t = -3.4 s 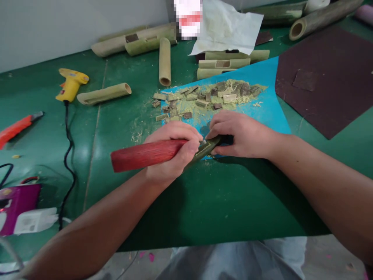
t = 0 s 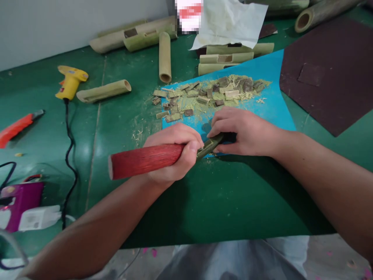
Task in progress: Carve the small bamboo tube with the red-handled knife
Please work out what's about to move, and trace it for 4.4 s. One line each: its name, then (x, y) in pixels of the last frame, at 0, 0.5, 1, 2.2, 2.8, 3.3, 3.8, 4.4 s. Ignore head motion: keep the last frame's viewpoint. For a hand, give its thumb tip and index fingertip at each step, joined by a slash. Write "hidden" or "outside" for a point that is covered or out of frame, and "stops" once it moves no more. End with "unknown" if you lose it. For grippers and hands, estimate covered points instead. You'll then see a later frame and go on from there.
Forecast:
red-handled knife: (154, 158) (150, 155) (149, 157) (150, 158) (150, 157) (152, 158) (153, 156) (156, 133)
small dark green bamboo tube: (211, 145) (211, 145) (211, 144) (211, 145) (211, 144) (211, 145) (211, 145) (209, 137)
left hand: (195, 141)/(198, 151) (194, 142)/(196, 154) (193, 142)/(196, 153) (194, 143)/(196, 154) (195, 143)/(196, 153) (197, 143)/(198, 155) (197, 144)/(199, 145) (202, 114)/(201, 125)
right hand: (213, 148)/(213, 144) (213, 148)/(213, 144) (213, 148)/(212, 144) (212, 148)/(212, 143) (212, 148)/(213, 144) (213, 148)/(212, 144) (212, 148)/(213, 144) (214, 145)/(215, 135)

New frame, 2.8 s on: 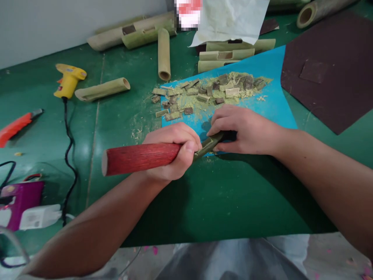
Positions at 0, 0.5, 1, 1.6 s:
red-handled knife: (149, 156) (151, 157) (152, 155) (155, 132)
small dark green bamboo tube: (211, 143) (211, 143) (211, 143) (210, 136)
left hand: (195, 142)/(196, 152) (197, 142)/(198, 153) (197, 143)/(199, 144) (201, 112)/(201, 123)
right hand: (212, 146)/(213, 142) (213, 147)/(213, 143) (212, 147)/(213, 142) (214, 143)/(215, 134)

